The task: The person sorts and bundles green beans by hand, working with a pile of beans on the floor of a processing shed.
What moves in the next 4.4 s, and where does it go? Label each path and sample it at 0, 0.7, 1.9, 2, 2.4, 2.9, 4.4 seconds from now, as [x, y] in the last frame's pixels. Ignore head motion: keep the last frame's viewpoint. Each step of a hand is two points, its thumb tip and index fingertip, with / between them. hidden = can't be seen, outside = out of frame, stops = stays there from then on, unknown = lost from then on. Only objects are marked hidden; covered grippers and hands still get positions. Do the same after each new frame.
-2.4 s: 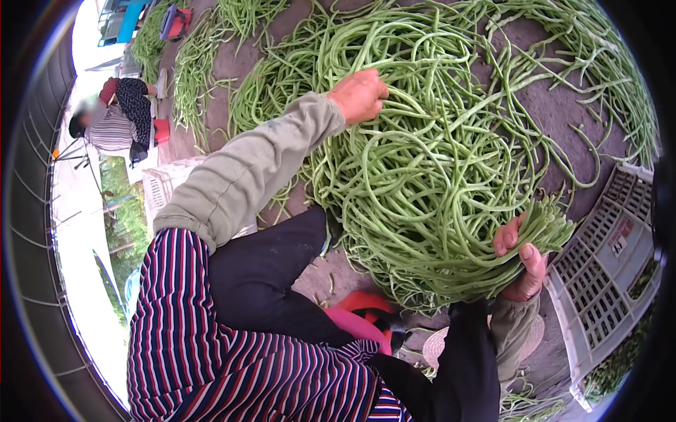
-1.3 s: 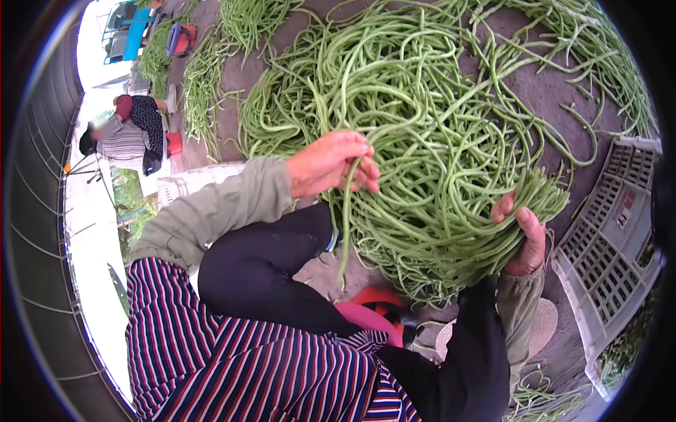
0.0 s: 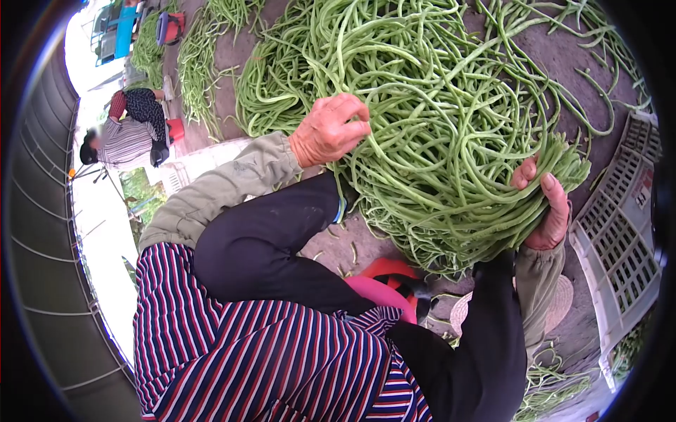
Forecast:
bundle of long green beans: [528, 200] outside outside outside outside [110, 402] [129, 401]
single long green bean: [342, 90] [179, 370] hidden hidden hidden hidden hidden
left hand: [353, 139]/[368, 132] [106, 355]/[108, 323] unknown
right hand: [551, 178]/[536, 156] [186, 396]/[155, 351] unknown

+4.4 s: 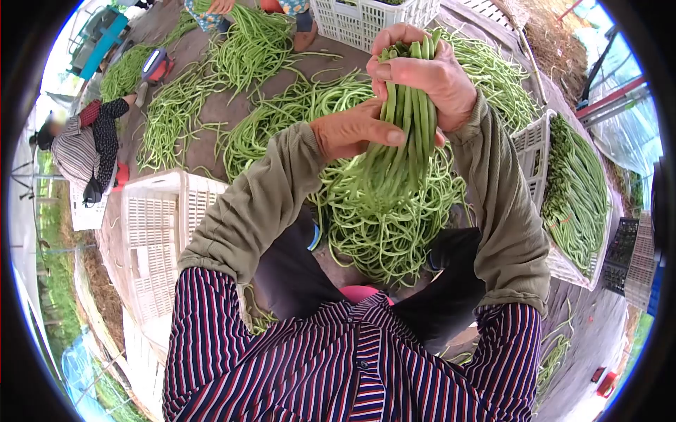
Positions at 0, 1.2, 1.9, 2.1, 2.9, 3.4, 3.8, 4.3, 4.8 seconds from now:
bundle of long green beans: [406, 121] [356, 105] [259, 83] [210, 64] [237, 105] [262, 46] [270, 77] [261, 98] [188, 87]
left hand: [410, 138]/[435, 121] [366, 74]/[369, 66] outside unknown
right hand: [381, 71]/[372, 54] [391, 57]/[396, 37] [236, 54]/[246, 21] outside [302, 167]/[280, 145] [343, 98]/[357, 26] [287, 168]/[278, 110] [345, 189]/[340, 176] [392, 202]/[396, 199]

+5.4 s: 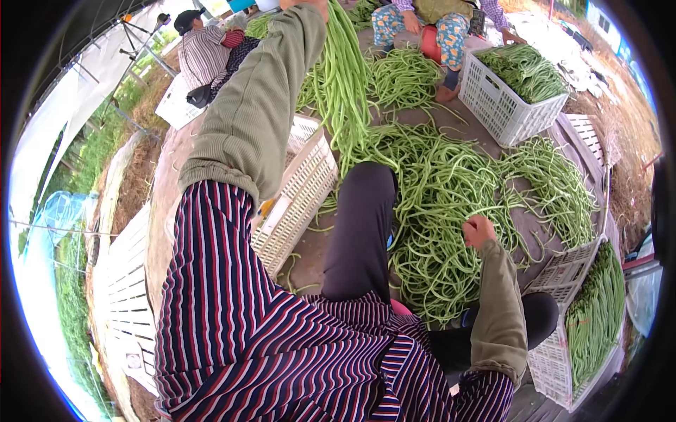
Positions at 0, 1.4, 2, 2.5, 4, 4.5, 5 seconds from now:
bundle of long green beans: [343, 74] [523, 153] [493, 151] [467, 172] [459, 152] [499, 159] [479, 183]
left hand: outside [537, 140]/[551, 135] [517, 140]/[516, 136] [492, 150]/[489, 146] [469, 174]/[470, 164] [509, 167]/[506, 163] [483, 191]/[480, 186]
right hand: [465, 225]/[465, 228] [560, 142]/[549, 131] [544, 166]/[538, 161] [512, 184]/[510, 184] [540, 271]/[541, 270] [549, 253]/[551, 250] [542, 272]/[545, 269]

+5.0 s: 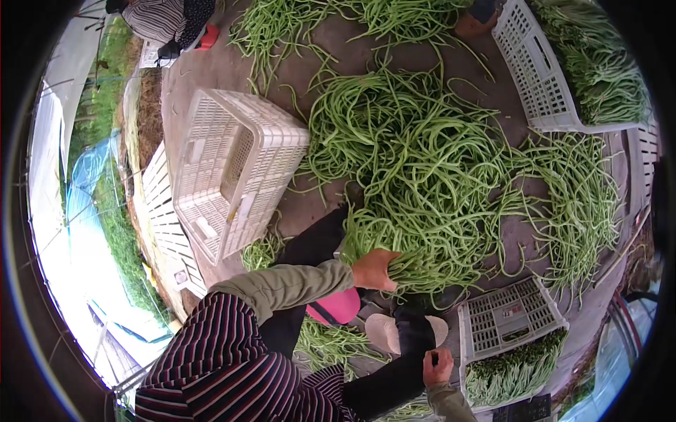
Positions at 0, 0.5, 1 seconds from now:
bundle of long green beans: [407, 264] [279, 230] [164, 207]
left hand: [397, 284]/[407, 266] [265, 229]/[262, 197] [156, 229]/[159, 226]
right hand: [428, 354]/[432, 354] [371, 363]/[376, 364] [398, 364]/[403, 362]

